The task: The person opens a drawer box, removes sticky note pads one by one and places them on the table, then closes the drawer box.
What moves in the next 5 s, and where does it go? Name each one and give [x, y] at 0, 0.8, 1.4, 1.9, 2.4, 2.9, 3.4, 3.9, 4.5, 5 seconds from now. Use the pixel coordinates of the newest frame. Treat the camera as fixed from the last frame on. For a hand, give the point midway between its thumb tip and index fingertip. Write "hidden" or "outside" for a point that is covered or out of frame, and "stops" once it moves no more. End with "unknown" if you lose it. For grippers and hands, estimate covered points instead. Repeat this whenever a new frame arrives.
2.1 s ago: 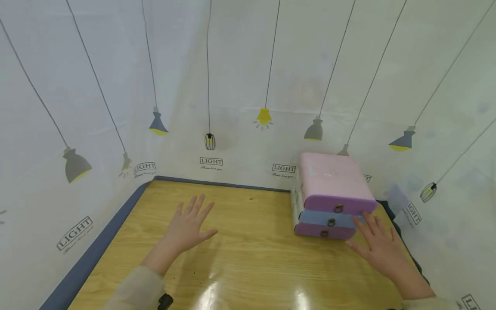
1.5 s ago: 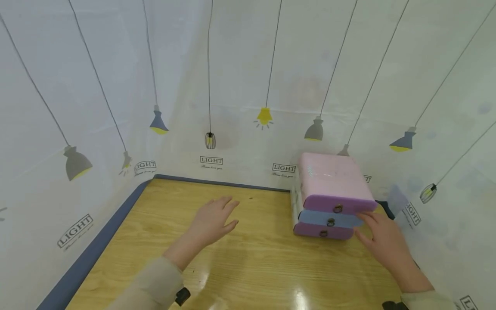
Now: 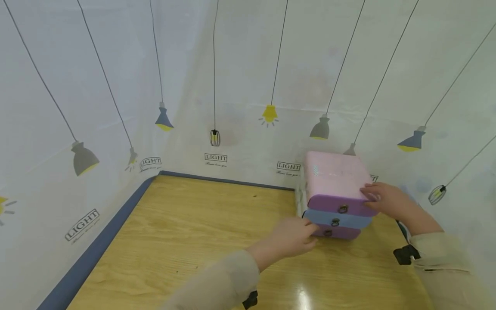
purple drawer with metal ring pull: [343, 205] [343, 205] [343, 205] [343, 205] [346, 207] [346, 208] [347, 215] [348, 217] [348, 221] [349, 223]
left hand: [315, 231] [329, 220] [335, 213] [337, 214] [343, 215] [343, 217] [344, 224] [344, 228] [344, 234] [344, 240]
right hand: [357, 195] [359, 185] [361, 192] [359, 193] [361, 193] [361, 194] [358, 197] [361, 191] [358, 184] [357, 185]

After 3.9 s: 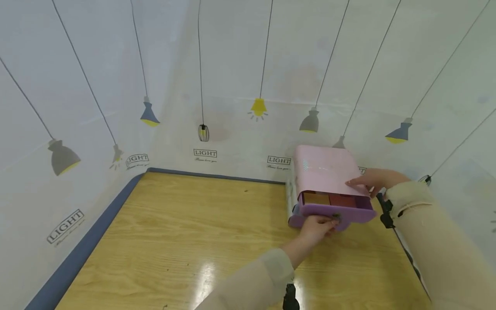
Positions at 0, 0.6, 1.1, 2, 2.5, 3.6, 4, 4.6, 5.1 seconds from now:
purple drawer with metal ring pull: [337, 209] [337, 213] [338, 216] [338, 221] [339, 223] [339, 227] stops
left hand: [333, 220] [333, 226] [333, 232] [335, 242] [336, 245] [337, 255] [337, 256] [332, 265] [349, 266]

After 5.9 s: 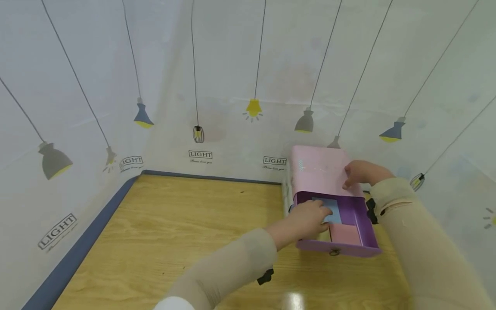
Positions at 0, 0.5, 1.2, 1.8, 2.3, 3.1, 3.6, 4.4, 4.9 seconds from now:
blue sticky note pad: [329, 210] [329, 211] [330, 211] [330, 209] [332, 211] [335, 214] [324, 204] [260, 197] [223, 198]
left hand: [328, 217] [322, 215] [322, 214] [322, 210] [324, 204] [323, 203] [311, 192] [252, 185] [219, 188]

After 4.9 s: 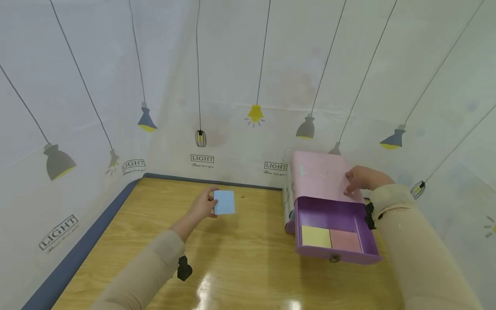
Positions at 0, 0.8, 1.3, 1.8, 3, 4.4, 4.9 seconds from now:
blue sticky note pad: [224, 202] [201, 208] [203, 207] [203, 205] [203, 196] stops
left hand: [220, 192] [195, 204] [205, 209] [208, 211] [210, 203] [211, 201] [219, 193]

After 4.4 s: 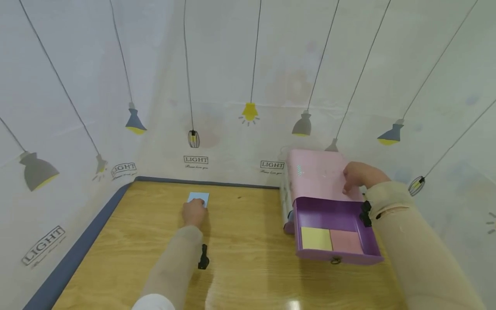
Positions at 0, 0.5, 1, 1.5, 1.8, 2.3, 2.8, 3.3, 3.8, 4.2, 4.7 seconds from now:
left hand: [207, 203] [214, 195] [241, 190] [277, 191] [291, 200] [311, 220] [313, 232] [311, 233] [315, 229] [314, 232] [315, 226]

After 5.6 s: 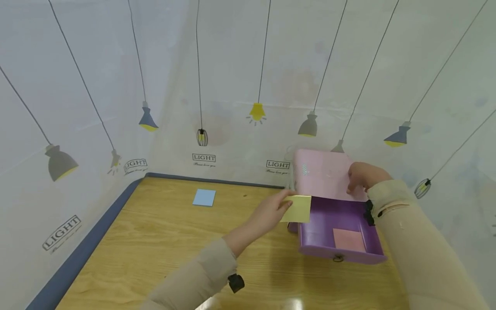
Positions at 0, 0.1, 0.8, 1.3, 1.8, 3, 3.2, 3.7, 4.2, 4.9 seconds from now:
yellow sticky note pad: [296, 208] [291, 208] [254, 212] [239, 221] [233, 224] [227, 214] [226, 213] [224, 211] [224, 203] [224, 198]
left hand: [293, 196] [289, 194] [255, 199] [239, 211] [232, 219] [231, 219] [232, 221] [237, 221] [237, 211] [238, 207]

